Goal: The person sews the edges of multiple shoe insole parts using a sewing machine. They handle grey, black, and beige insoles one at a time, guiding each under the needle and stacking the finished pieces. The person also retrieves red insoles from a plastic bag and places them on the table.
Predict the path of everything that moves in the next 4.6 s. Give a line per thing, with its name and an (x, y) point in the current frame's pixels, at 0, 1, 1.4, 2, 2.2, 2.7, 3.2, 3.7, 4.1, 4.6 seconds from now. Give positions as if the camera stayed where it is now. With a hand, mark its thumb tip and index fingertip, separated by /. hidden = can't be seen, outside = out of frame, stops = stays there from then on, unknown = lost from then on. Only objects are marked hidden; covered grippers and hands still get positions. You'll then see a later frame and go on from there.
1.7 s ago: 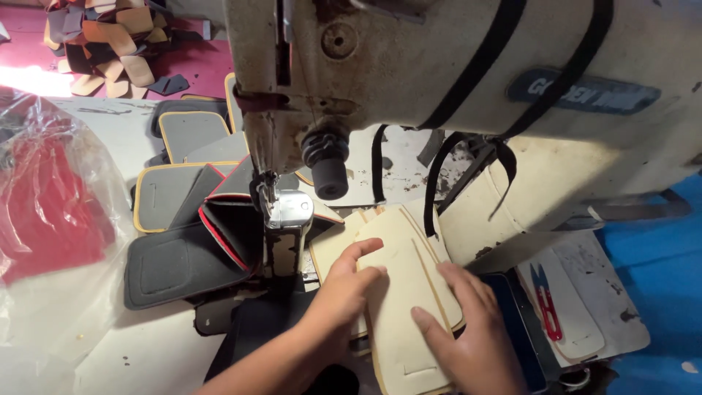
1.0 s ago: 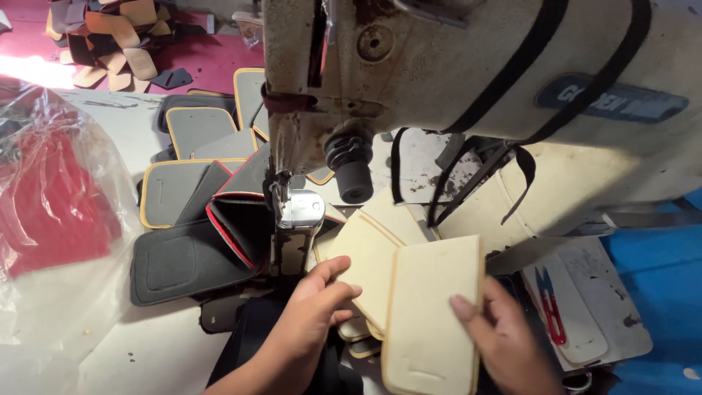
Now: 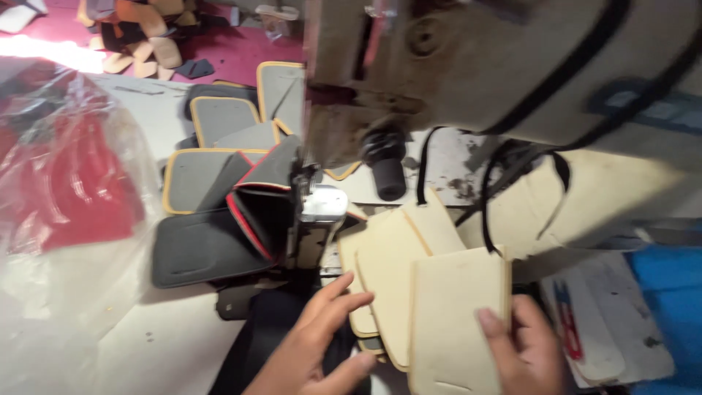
beige insole piece with tan edge: (458, 327) (488, 310) (299, 336) (286, 334) (284, 334) (269, 329) (259, 306) (251, 292) (258, 284) (254, 284)
black insole piece: (269, 335) (282, 332) (267, 279) hidden hidden hidden hidden hidden hidden hidden
left hand: (365, 359)/(365, 293) (253, 342)/(257, 313) (233, 329)/(266, 294) (238, 342)/(259, 295) (239, 339)/(255, 294) (225, 334)/(236, 297) (224, 278)/(242, 259) (223, 254)/(243, 231) (226, 245)/(246, 217) (221, 242)/(245, 214)
right hand: (487, 323)/(485, 310) (428, 351)/(425, 321) (352, 364)/(366, 326) (342, 364)/(356, 329) (338, 360)/(353, 328) (330, 339)/(312, 339) (315, 311)/(302, 313) (427, 291)/(449, 257) (594, 239)/(621, 233) (405, 309)/(404, 283)

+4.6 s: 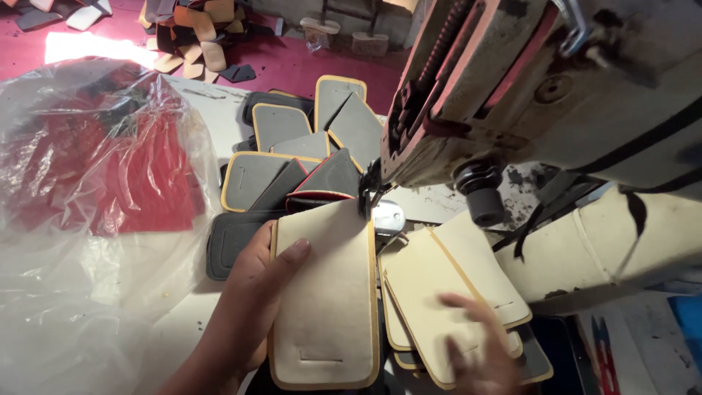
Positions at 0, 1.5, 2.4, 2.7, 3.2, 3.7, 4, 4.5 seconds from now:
beige insole piece with tan edge: (326, 294) (317, 299) (320, 271) (321, 256) (321, 232) (316, 204) (315, 193) (291, 208)
left hand: (303, 250)/(317, 225) (295, 337)/(315, 304) (305, 312)/(319, 287) (308, 294)/(321, 268) (309, 260)/(321, 246) (305, 228)/(315, 211) (303, 216)/(315, 194) (296, 228)/(301, 215)
right hand: (463, 335)/(458, 309) (364, 383)/(349, 377) (374, 345)/(351, 353) (374, 328)/(352, 339) (374, 295)/(350, 310) (365, 298)/(343, 299) (359, 361)/(347, 353) (355, 370)/(345, 364)

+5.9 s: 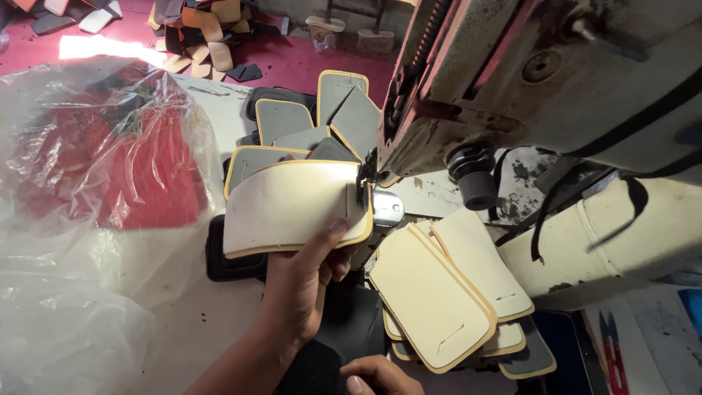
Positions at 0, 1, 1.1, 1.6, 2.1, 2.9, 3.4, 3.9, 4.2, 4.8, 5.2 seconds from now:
beige insole piece with tan edge: (298, 206) (298, 237) (299, 240) (305, 230) (311, 256) (322, 274) (327, 275) (331, 270) (333, 262) (324, 237) (331, 220)
left hand: (336, 231)/(340, 226) (320, 241)/(363, 255) (319, 249)/(364, 266) (344, 291)/(330, 264) (299, 230)/(290, 189) (305, 252)/(324, 228) (299, 271)/(333, 257) (310, 270)/(360, 257) (314, 262)/(342, 244) (312, 251)/(273, 194) (326, 259)/(305, 209)
right hand: (352, 378)/(345, 376) (350, 376)/(348, 375) (357, 374)/(355, 375) (379, 360)/(372, 342) (338, 349)/(324, 312) (362, 351)/(339, 343) (374, 350)/(353, 350) (390, 338)/(368, 326) (388, 329)/(367, 324) (379, 298)/(360, 298) (379, 270)/(361, 275)

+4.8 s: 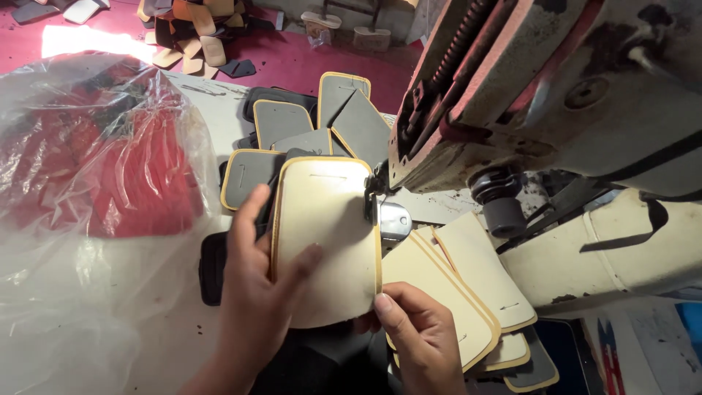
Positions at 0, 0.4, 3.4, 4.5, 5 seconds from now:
beige insole piece with tan edge: (327, 241) (333, 224) (316, 187) stops
beige insole piece with tan edge: (444, 298) (444, 298) (444, 298) (431, 312) (501, 293)
black insole piece: (320, 362) (320, 362) (320, 362) (339, 366) (326, 353)
left hand: (315, 256)/(273, 196) (328, 264)/(306, 212) (273, 221)/(247, 188) (318, 347)/(305, 310) (298, 337)/(299, 319)
right hand: (382, 304)/(361, 303) (382, 276)/(363, 280) (670, 282)/(664, 285) (439, 342)/(472, 301) (543, 322)/(538, 308)

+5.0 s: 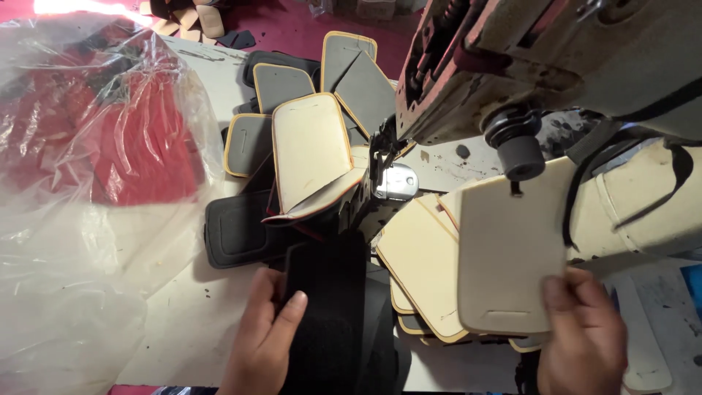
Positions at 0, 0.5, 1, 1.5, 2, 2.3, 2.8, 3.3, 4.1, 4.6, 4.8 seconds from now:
beige insole piece with tan edge: (513, 250) (350, 313) (340, 310) (336, 308) (336, 295) (332, 277) (330, 263) (336, 255) (337, 252) (333, 250) (328, 250)
black insole piece: (326, 313) (403, 247) hidden hidden hidden hidden hidden hidden hidden hidden hidden
left hand: (299, 301)/(299, 284) (310, 304)/(324, 282) (277, 285)/(322, 272) (290, 313)/(310, 278) (293, 292)/(313, 258) (311, 253)/(321, 220) (314, 226)/(327, 198) (322, 212)/(334, 190) (320, 210)/(333, 192) (314, 267)/(325, 234) (312, 279)/(327, 248)
right hand: (551, 289)/(545, 275) (398, 354)/(401, 332) (391, 354)/(395, 331) (391, 353)/(398, 332) (392, 316)/(375, 311) (385, 301)/(371, 298) (423, 292)/(436, 265) outside (605, 283)/(614, 260) (390, 312)/(367, 300) (379, 327)/(360, 317)

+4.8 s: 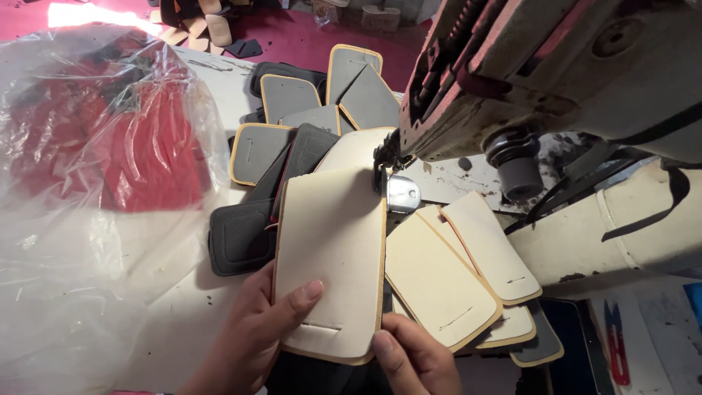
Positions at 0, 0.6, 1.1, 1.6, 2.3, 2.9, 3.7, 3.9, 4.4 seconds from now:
beige insole piece with tan edge: (330, 266) (334, 249) (340, 221) (344, 189) (336, 140) (305, 207) (310, 198) (311, 193) (311, 187)
left hand: (314, 294)/(329, 262) (321, 291)/(329, 252) (328, 259)/(334, 229) (331, 228)/(341, 205) (328, 182)/(335, 155) (319, 232)/(330, 226) (344, 221)/(347, 207) (348, 214)/(350, 199) (347, 195)/(357, 189)
right hand: (380, 342)/(361, 331) (388, 328)/(364, 326) (392, 297)/(371, 311) (394, 261)/(373, 278) (363, 344)/(356, 345) (356, 355)/(351, 358) stops

